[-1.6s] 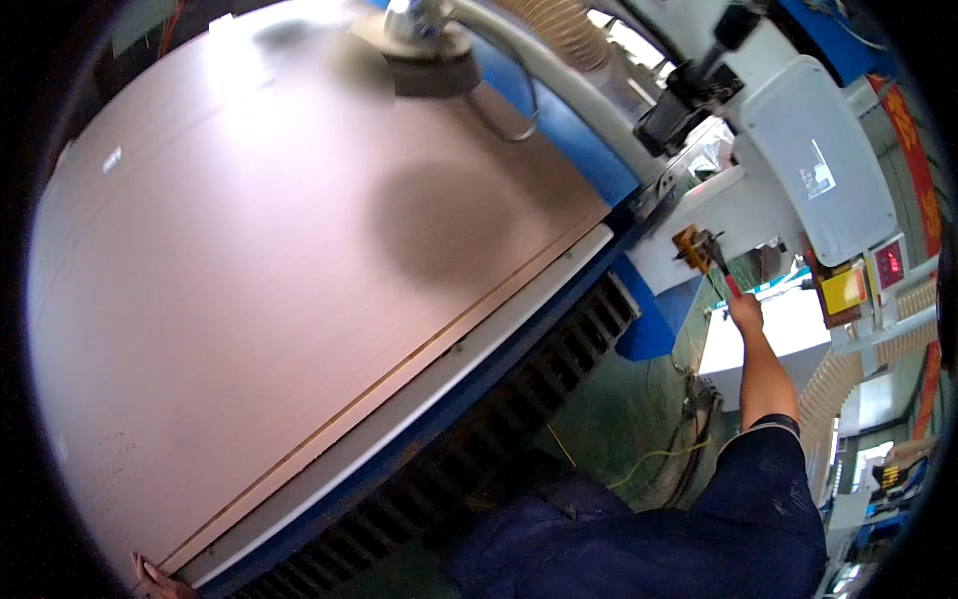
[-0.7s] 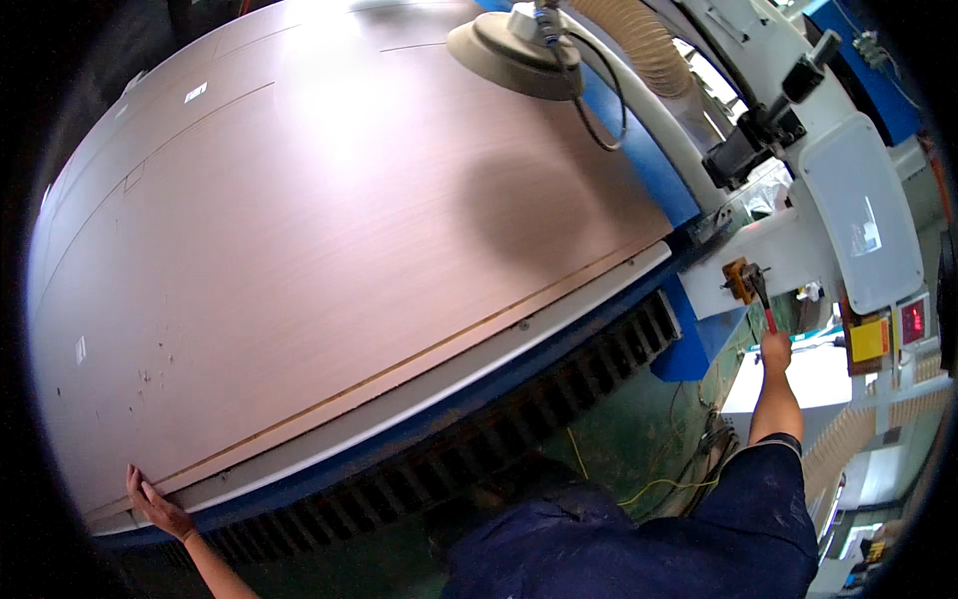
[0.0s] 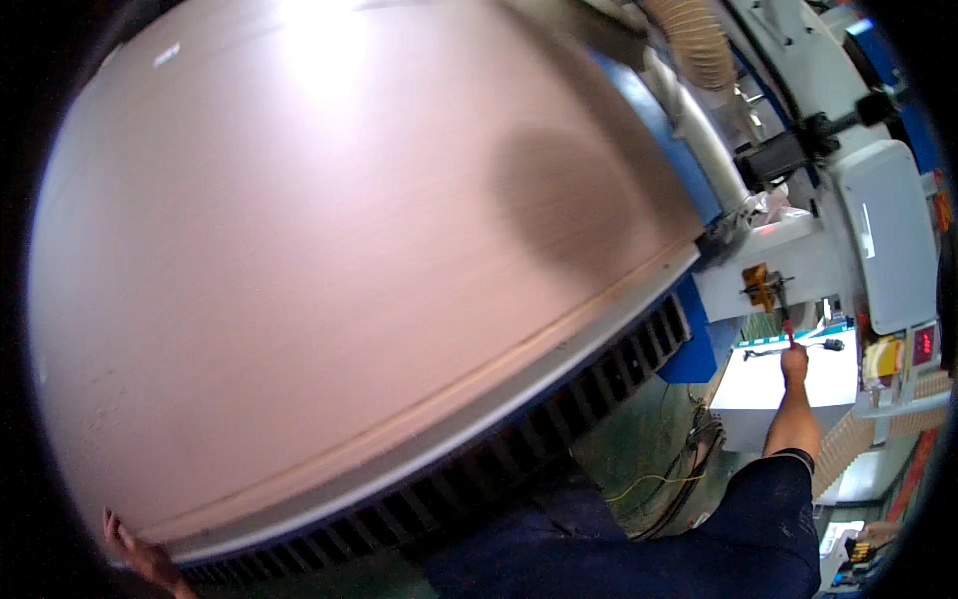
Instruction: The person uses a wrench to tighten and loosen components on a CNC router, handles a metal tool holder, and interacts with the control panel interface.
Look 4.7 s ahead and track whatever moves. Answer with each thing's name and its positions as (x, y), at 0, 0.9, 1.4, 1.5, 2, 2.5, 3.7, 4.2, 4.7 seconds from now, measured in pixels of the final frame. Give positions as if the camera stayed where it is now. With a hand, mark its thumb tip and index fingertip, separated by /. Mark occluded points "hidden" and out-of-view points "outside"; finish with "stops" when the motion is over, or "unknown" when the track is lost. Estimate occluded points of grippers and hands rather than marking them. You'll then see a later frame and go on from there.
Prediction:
red-handled collet wrench: (787, 322) (764, 306) (762, 341) (761, 336) (757, 306) (756, 303) (757, 298) (739, 300) hidden
left hand: (126, 535)/(109, 512) (167, 505)/(162, 484) (663, 434)/(654, 430) (692, 416)/(682, 410) (740, 363)/(726, 348) (741, 351)/(727, 334) (755, 319)/(745, 311) (737, 312)/(731, 317) (749, 299)/(739, 303)
right hand: (788, 350)/(791, 346) (761, 328)/(762, 330) (758, 357)/(751, 357) (757, 352)/(750, 354) (752, 309)/(747, 311) (749, 309)/(744, 310) (747, 301)/(741, 302) (743, 282)/(738, 278) (759, 275)/(741, 273)

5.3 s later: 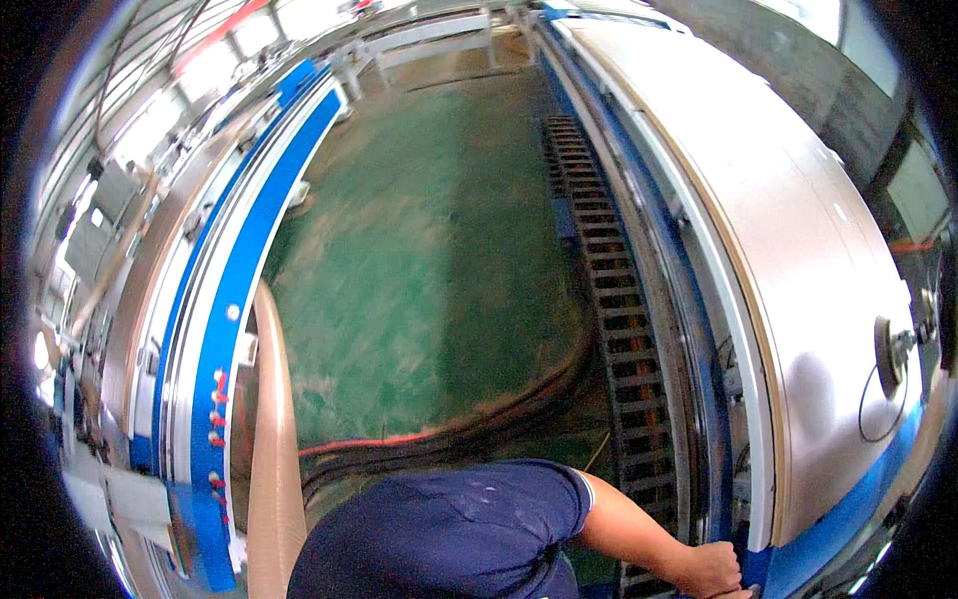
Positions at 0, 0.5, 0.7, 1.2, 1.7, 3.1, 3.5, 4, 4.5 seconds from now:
red-handled collet wrench: hidden (734, 580) (736, 577) outside outside outside outside outside outside
left hand: (718, 594)/(713, 589) (737, 574)/(730, 562) (743, 567)/(725, 568) outside outside (702, 569)/(681, 583) (695, 572)/(673, 587) (700, 562)/(679, 575) (713, 559)/(684, 571)
right hand: (742, 597)/outside (764, 580)/(748, 586) (762, 573)/(752, 581) (745, 554)/(740, 560) outside (717, 570)/(702, 582) (716, 574)/(700, 584) (721, 568)/(705, 577) (729, 564)/(711, 575)

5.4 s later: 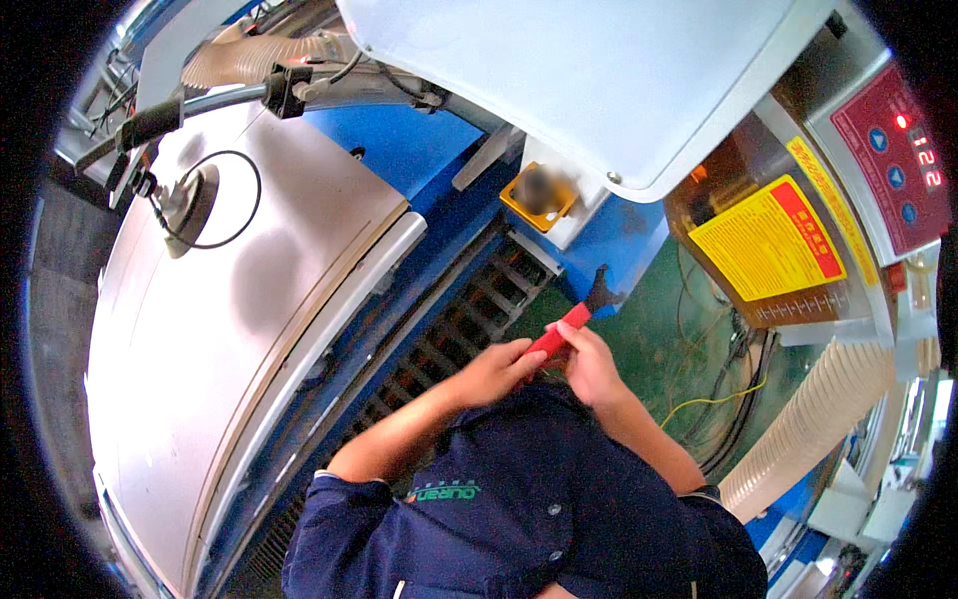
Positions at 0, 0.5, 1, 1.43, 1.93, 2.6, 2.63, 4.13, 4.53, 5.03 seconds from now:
red-handled collet wrench: (575, 317) (584, 332) (549, 306) (549, 231) (541, 226) (538, 262) (545, 267) (568, 394) (588, 305) (567, 329)
left hand: (536, 353)/(528, 364) (550, 201)/(526, 173) (536, 212)/(518, 171) (465, 239)/(458, 220) (474, 255)/(470, 243) (476, 225)/(469, 211) (482, 219)/(473, 204) (537, 202)/(521, 180) (532, 208)/(518, 180) (533, 209)/(522, 185)
right hand: (564, 320)/(553, 330) (573, 349)/(570, 351) (548, 337)/(548, 332) (558, 253)/(569, 235) (556, 246)/(565, 236) (562, 282)/(575, 272) (564, 287)/(577, 279) (562, 411)/(573, 419) (574, 325)/(572, 334) (552, 345)/(552, 354)

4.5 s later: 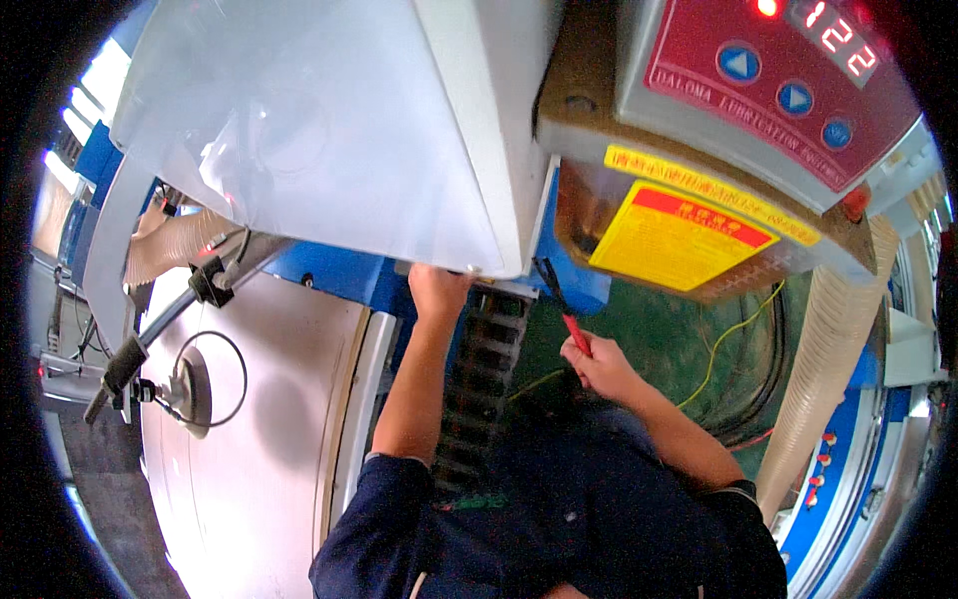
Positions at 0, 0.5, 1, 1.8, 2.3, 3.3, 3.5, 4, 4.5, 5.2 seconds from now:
red-handled collet wrench: (570, 320) (562, 349) (549, 333) (549, 353) (581, 358) (673, 361) (682, 360) (677, 368) (723, 367) (745, 292)
metal tool holder with router bit: hidden hidden hidden hidden (392, 300) (636, 388) (636, 394) (641, 393) (673, 293) (702, 157)
left hand: (478, 256)/(454, 236) (479, 256)/(458, 240) (483, 243)/(455, 230) (478, 238)/(456, 226) (367, 292)/(361, 290) (628, 381)/(617, 382) (642, 394)/(626, 396) (647, 392)/(631, 393) (666, 292)/(662, 296) (688, 155)/(691, 162)
right hand: (564, 346)/(568, 353) (554, 371)/(561, 377) (540, 361)/(544, 368) (543, 377)/(549, 383) (572, 381)/(579, 388) (669, 375)/(673, 380) (680, 376)/(684, 383) (682, 377)/(686, 375) (726, 375)/(730, 378) (742, 298)/(745, 303)

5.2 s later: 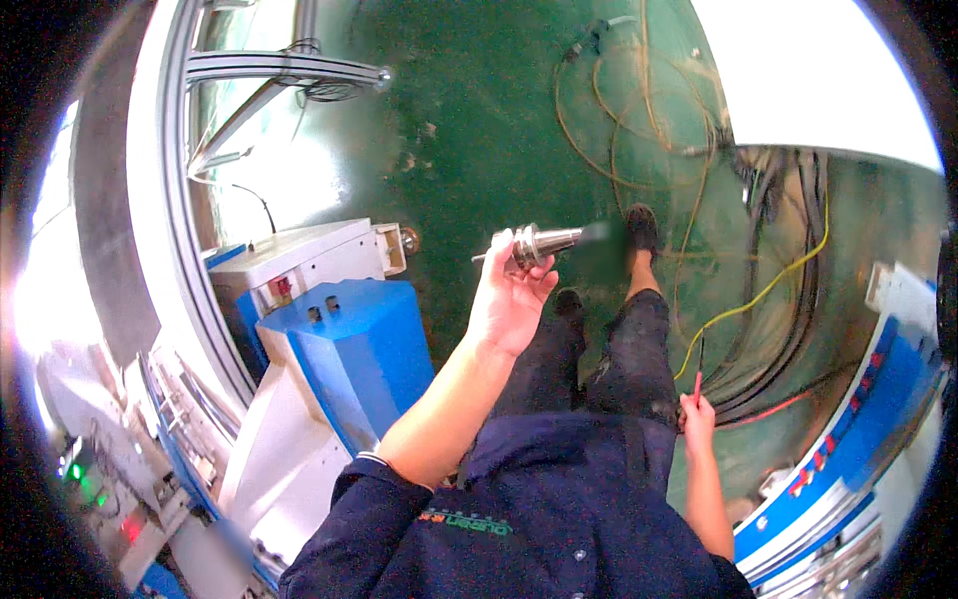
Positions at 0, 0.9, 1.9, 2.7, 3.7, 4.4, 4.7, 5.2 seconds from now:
red-handled collet wrench: (699, 379) hidden hidden hidden hidden (138, 99) (133, 181) (165, 241)
metal tool holder with router bit: (536, 244) (205, 44) hidden (103, 88) (135, 143) (184, 202) (210, 267) (210, 369)
left hand: (502, 236)/(523, 237) (163, 84)/(223, 30) unknown

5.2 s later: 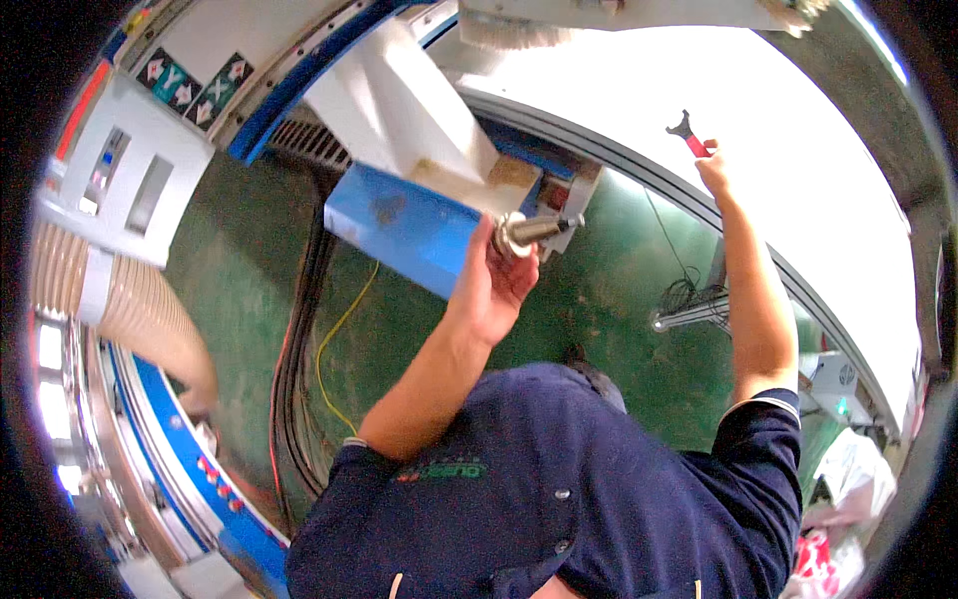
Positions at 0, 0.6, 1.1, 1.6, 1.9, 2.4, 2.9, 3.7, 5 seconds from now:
metal tool holder with router bit: (522, 232) (588, 191) (584, 187) (582, 238) (560, 193) (509, 164) (514, 171) (523, 159) (577, 181)
left hand: (480, 217)/(515, 225) (549, 172)/(574, 187) (612, 184)/(576, 171) (605, 285)/(587, 215) (593, 198)/(563, 184) (464, 130)/(486, 145) (464, 128)/(487, 140) (474, 124)/(502, 139) (530, 153)/(573, 158)
right hand: (700, 158)/(704, 148) (684, 164)/(691, 144) (601, 205)/(587, 172) (607, 322)/(588, 315) (556, 250)/(553, 244) (616, 218)/(625, 187) (747, 185)/(649, 146) (601, 329)/(581, 323) (544, 173)/(547, 160)

